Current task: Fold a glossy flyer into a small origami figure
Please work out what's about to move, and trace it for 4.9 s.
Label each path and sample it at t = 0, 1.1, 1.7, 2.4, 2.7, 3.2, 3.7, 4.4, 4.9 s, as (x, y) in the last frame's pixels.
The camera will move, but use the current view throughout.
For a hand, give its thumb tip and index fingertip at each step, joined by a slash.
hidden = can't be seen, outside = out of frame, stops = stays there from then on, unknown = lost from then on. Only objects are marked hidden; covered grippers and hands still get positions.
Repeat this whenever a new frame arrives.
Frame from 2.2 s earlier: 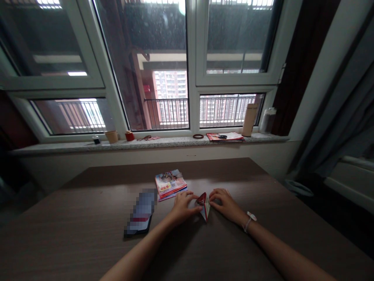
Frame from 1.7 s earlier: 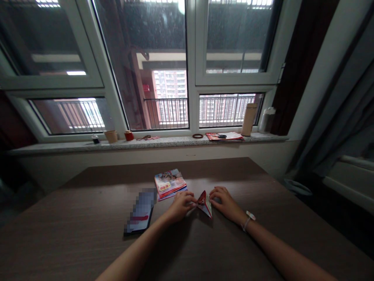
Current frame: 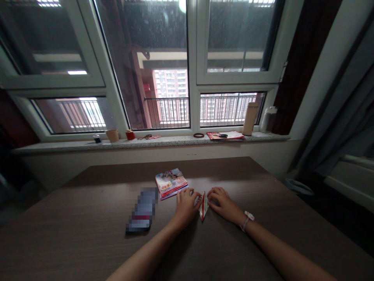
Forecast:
right hand: (209, 203)/(208, 203) (202, 207)/(209, 201) (207, 220)/(208, 202) (209, 202)/(209, 202) (208, 202)/(209, 203) (209, 201)/(209, 203) (207, 203)/(208, 203) stops

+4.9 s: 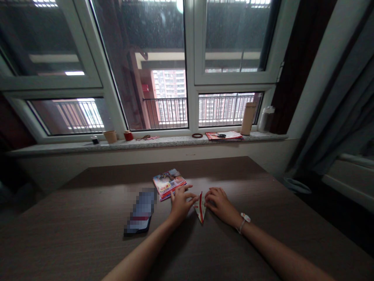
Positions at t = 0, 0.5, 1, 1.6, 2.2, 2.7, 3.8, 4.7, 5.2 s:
folded glossy flyer origami: (200, 207) (200, 207) (200, 208) (200, 208) (200, 214) (201, 213) (202, 217) (201, 207) (202, 207)

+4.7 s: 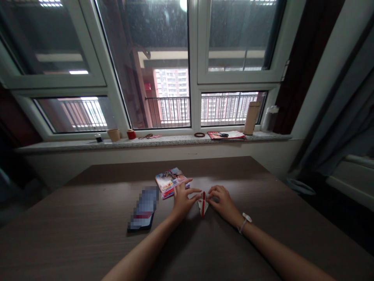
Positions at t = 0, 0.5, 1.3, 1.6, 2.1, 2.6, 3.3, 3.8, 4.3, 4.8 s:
left hand: (200, 195)/(201, 191) (199, 201)/(198, 202) (201, 201)/(199, 202) (202, 202)/(201, 199) (200, 201)/(201, 198) (199, 202)/(201, 198) (200, 204)/(199, 198) (199, 201)/(199, 199) (203, 206)/(200, 198) (202, 208)/(200, 198)

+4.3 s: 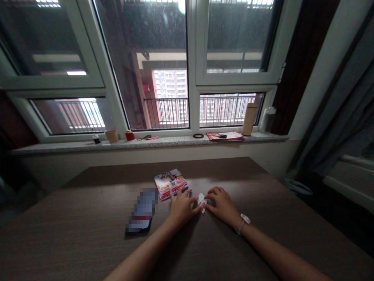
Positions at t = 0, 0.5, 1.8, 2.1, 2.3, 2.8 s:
left hand: (202, 207)/(199, 200) (201, 209)/(199, 200) (199, 204)/(197, 205) (198, 201)/(197, 203) stops
right hand: (205, 206)/(204, 199) (205, 206)/(204, 199) (208, 204)/(205, 203) (207, 200)/(207, 202) stops

